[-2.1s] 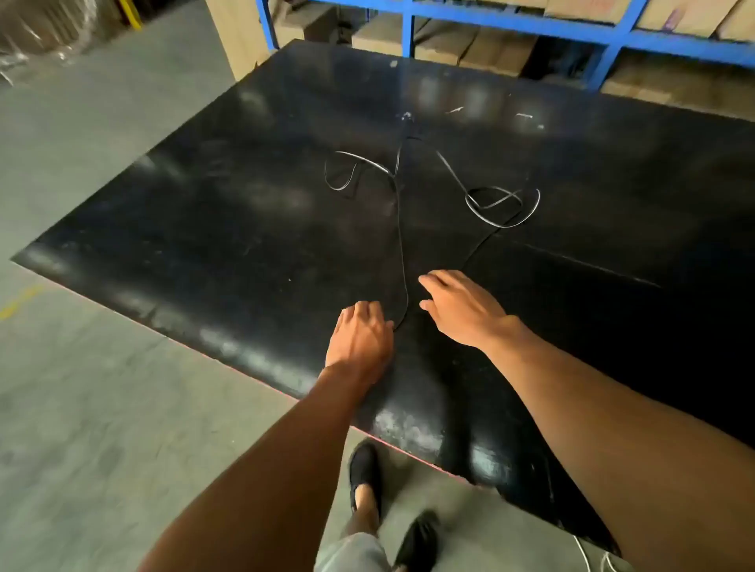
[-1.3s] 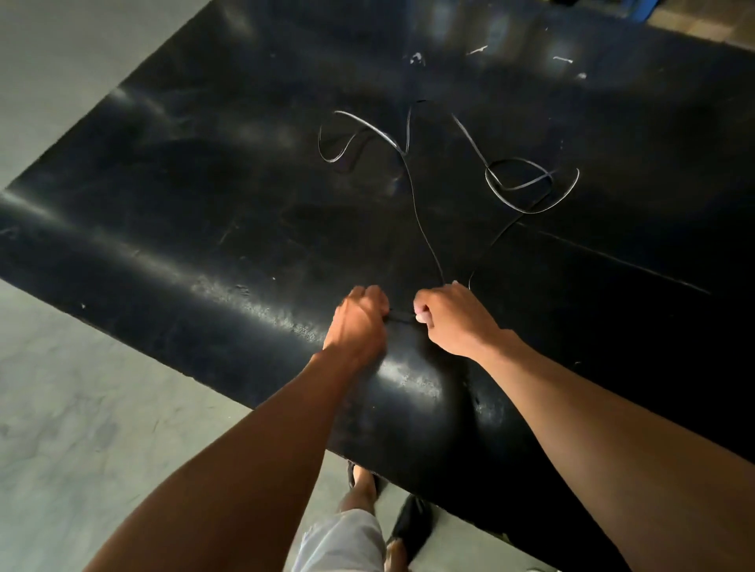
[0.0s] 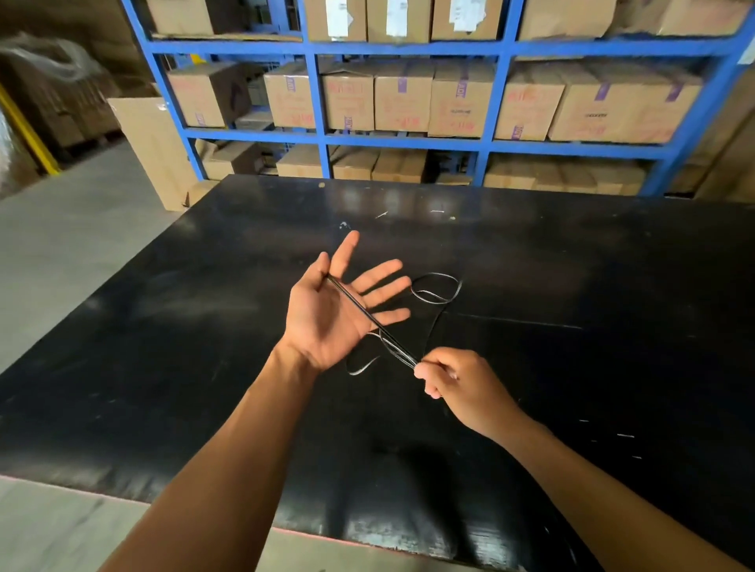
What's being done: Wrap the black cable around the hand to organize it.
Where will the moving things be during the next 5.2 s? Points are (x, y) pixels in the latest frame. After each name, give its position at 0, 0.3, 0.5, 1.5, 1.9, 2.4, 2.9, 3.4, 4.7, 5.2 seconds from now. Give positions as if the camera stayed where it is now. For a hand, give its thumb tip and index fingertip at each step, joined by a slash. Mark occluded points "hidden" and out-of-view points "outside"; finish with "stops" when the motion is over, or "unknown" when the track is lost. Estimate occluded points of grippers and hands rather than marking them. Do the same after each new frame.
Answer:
black cable: (395, 324) (405, 332) (415, 345) (412, 318) (423, 313) (414, 307) (415, 292) (426, 278) (406, 279) (404, 272)
left hand: (335, 254)/(368, 237) (359, 273)/(402, 265) (393, 323)/(434, 330) (363, 229)/(397, 217) (409, 266)/(455, 267) (382, 264)/(413, 267) (368, 214)/(399, 217) (384, 175)/(430, 167) (369, 223)/(398, 232) (356, 209)/(390, 211)
right hand: (423, 368)/(424, 383) (430, 351)/(428, 352) (433, 300)/(433, 298) (424, 409)/(420, 425) (458, 263)/(444, 265) (453, 255)/(452, 257) (442, 327)/(429, 338) (428, 363)/(413, 377) (452, 278)/(451, 306) (448, 302)/(425, 305)

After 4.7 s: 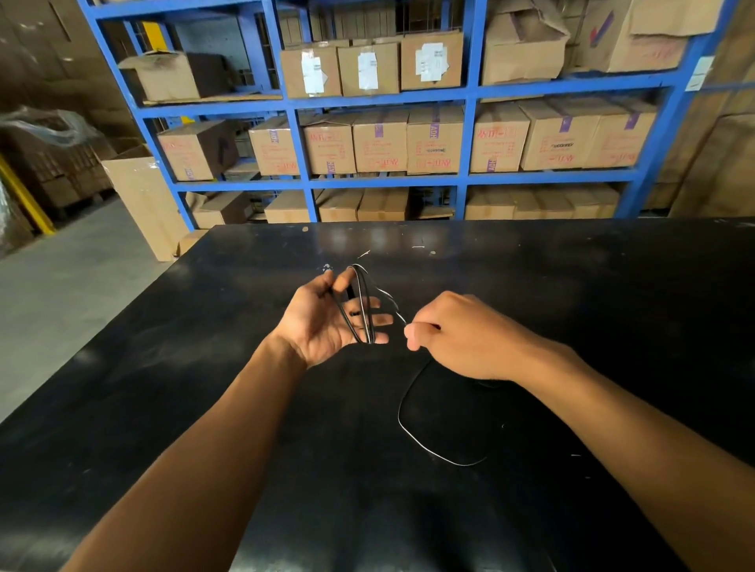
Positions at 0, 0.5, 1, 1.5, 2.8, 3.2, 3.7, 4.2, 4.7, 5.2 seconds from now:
black cable: (375, 324) (373, 317) (372, 318) (374, 309) (357, 316) (354, 300) (370, 290) (397, 338) (391, 356) (361, 320)
left hand: (334, 273)/(361, 281) (320, 260)/(352, 261) (316, 260)/(347, 259) (326, 252)/(363, 244) (332, 277)/(363, 292) (324, 247)/(359, 253) (352, 231)/(398, 228) (390, 285)/(444, 299) (382, 314)/(424, 325) (346, 285)/(378, 288)
right hand: (410, 325)/(413, 353) (411, 348)/(390, 352) (398, 348)/(399, 354) (390, 381)/(387, 377) (384, 299)/(390, 319) (389, 347)/(372, 365) (390, 390)/(380, 405) (430, 297)/(424, 306) (414, 274)/(415, 276) (384, 275)/(403, 296)

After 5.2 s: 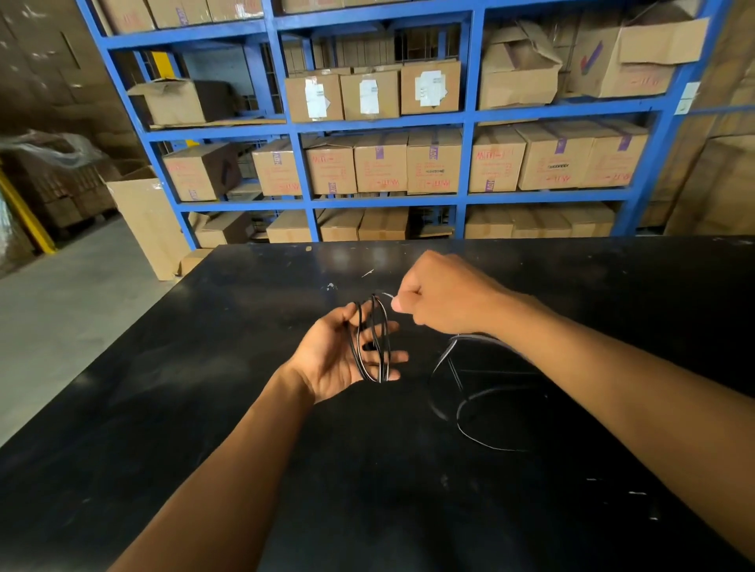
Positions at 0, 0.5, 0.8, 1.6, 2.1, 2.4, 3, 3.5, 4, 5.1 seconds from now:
black cable: (375, 342) (363, 313) (367, 308) (386, 370) (368, 360) (343, 321) (351, 297) (378, 332) (389, 347) (378, 325)
left hand: (358, 306)/(390, 309) (340, 275)/(377, 283) (346, 264)/(391, 270) (379, 320)/(422, 328) (357, 321)/(388, 335) (319, 290)/(347, 304) (329, 254)/(378, 261) (368, 279)/(416, 292) (384, 298)/(414, 332) (372, 274)/(419, 295)
right hand: (399, 297)/(418, 318) (386, 374)/(372, 390) (399, 399)/(382, 415) (425, 290)/(416, 294) (389, 286)/(427, 292) (379, 336)/(389, 359) (393, 394)/(387, 417) (430, 339)/(432, 350) (410, 275)/(422, 287) (433, 355)/(434, 366)

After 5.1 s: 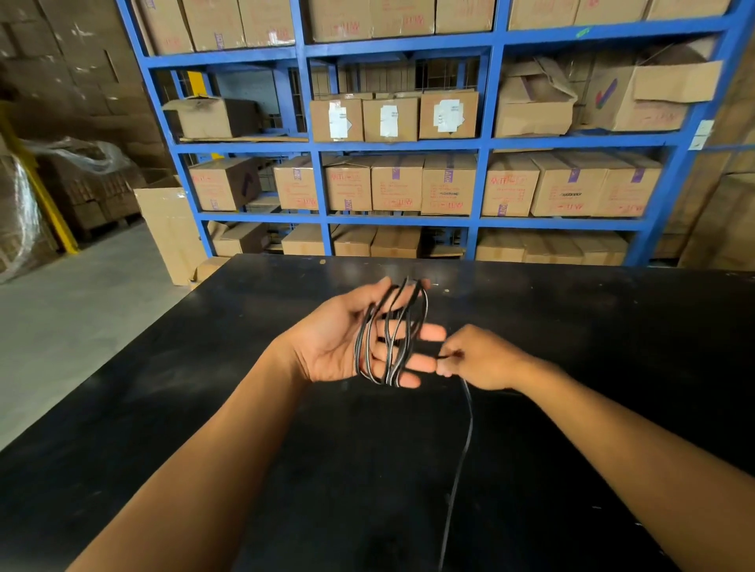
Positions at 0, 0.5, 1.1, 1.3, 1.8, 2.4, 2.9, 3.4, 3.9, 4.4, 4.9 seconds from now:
black cable: (393, 336) (396, 388) (367, 326) (377, 318) (413, 329) (419, 373) (407, 325) (407, 316) (409, 323) (429, 360) (440, 388)
left hand: (391, 287)/(434, 310) (408, 345)/(422, 370) (342, 293)/(381, 307) (355, 282)/(394, 292) (410, 284)/(454, 291) (419, 333)/(446, 362) (386, 293)/(412, 305) (383, 284)/(424, 284) (374, 282)/(397, 301) (408, 302)/(422, 334) (434, 305)/(440, 359)
right hand: (443, 370)/(444, 379) (459, 298)/(455, 301) (411, 387)/(402, 407) (395, 420)/(396, 447) (443, 384)/(442, 402) (463, 286)/(464, 287) (451, 340)/(443, 343) (422, 353)/(429, 358) (424, 372)/(423, 366) (473, 352)/(453, 361) (487, 331)/(473, 319)

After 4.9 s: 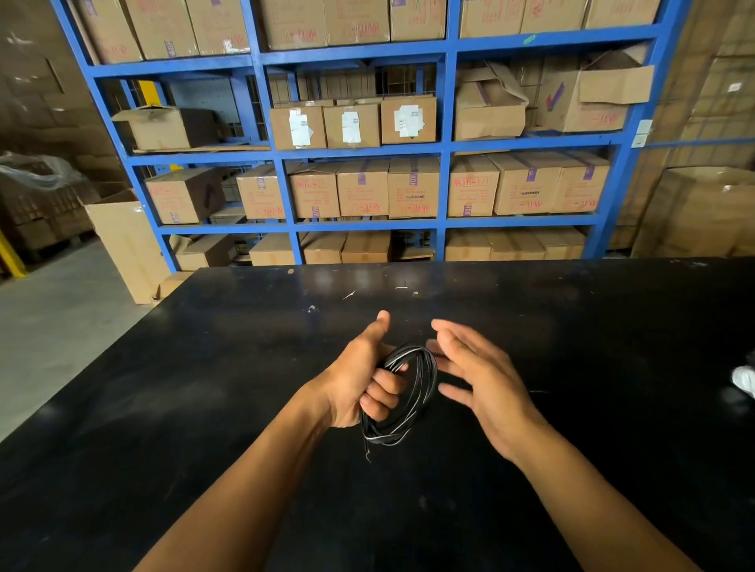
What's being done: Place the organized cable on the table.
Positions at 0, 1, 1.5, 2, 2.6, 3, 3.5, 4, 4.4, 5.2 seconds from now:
black cable: (399, 394) (401, 409) (415, 422) (453, 404) (513, 433) (516, 450) (513, 448) (513, 447) (511, 454) (452, 404)
small black tie strap: (570, 504) (570, 504) (570, 504) (570, 504) (570, 504) (570, 504) (570, 504) (570, 504) (565, 503) (492, 413)
left hand: (390, 311)/(397, 366) (413, 390)/(410, 387) (415, 370)/(424, 408) (439, 350)/(453, 382) (507, 386)/(511, 404) (512, 412)/(514, 425) (516, 405)/(521, 441) (501, 409)/(513, 435) (497, 414)/(507, 438) (433, 363)/(440, 384)
right hand: (439, 334)/(429, 322) (426, 389)/(428, 392) (445, 407)/(444, 414) (477, 378)/(462, 378) (533, 410)/(531, 427) (539, 424)/(536, 437) (537, 421)/(533, 430) (594, 477)/(588, 470) (589, 517)/(577, 508) (483, 413)/(479, 403)

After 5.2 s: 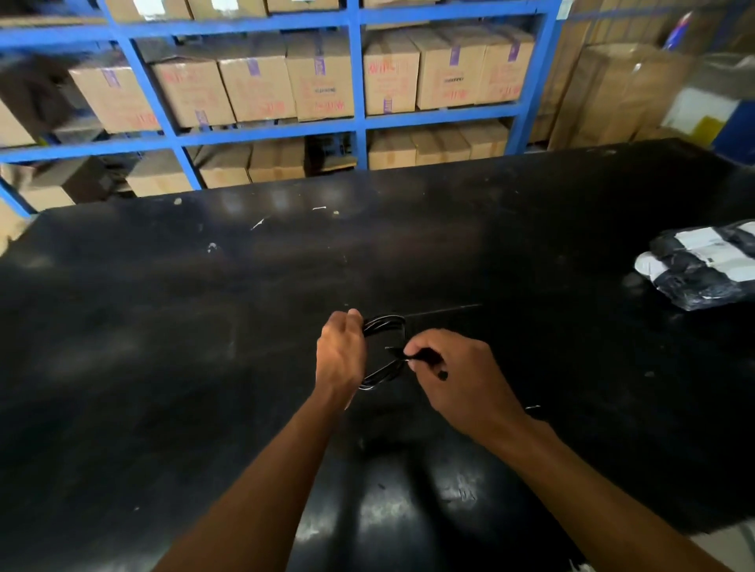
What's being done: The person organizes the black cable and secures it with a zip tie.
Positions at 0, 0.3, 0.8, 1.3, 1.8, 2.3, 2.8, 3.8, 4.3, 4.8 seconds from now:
black cable: (379, 351) (369, 362) (383, 326) (389, 338) (396, 358) (398, 359) (404, 344) (413, 367) (424, 379) (422, 383)
small black tie strap: (422, 357) (390, 358) (416, 318) (402, 303) (410, 323) (413, 319) (420, 299) (433, 319) (445, 335) (445, 336)
left hand: (352, 307)/(362, 331) (346, 310)/(352, 335) (370, 272)/(376, 297) (382, 283)/(375, 304) (397, 308)/(388, 328) (400, 305)/(413, 340) (407, 298)/(416, 325) (439, 337)/(440, 343) (452, 353)/(448, 360) (410, 300)/(410, 315)
right hand: (413, 361)/(407, 352) (385, 360)/(376, 352) (412, 321)/(413, 316) (420, 318)/(413, 311) (432, 332)/(414, 328) (435, 323)/(419, 319) (440, 323)/(432, 318) (441, 322)/(432, 320) (446, 337)/(441, 343) (440, 337)/(452, 364)

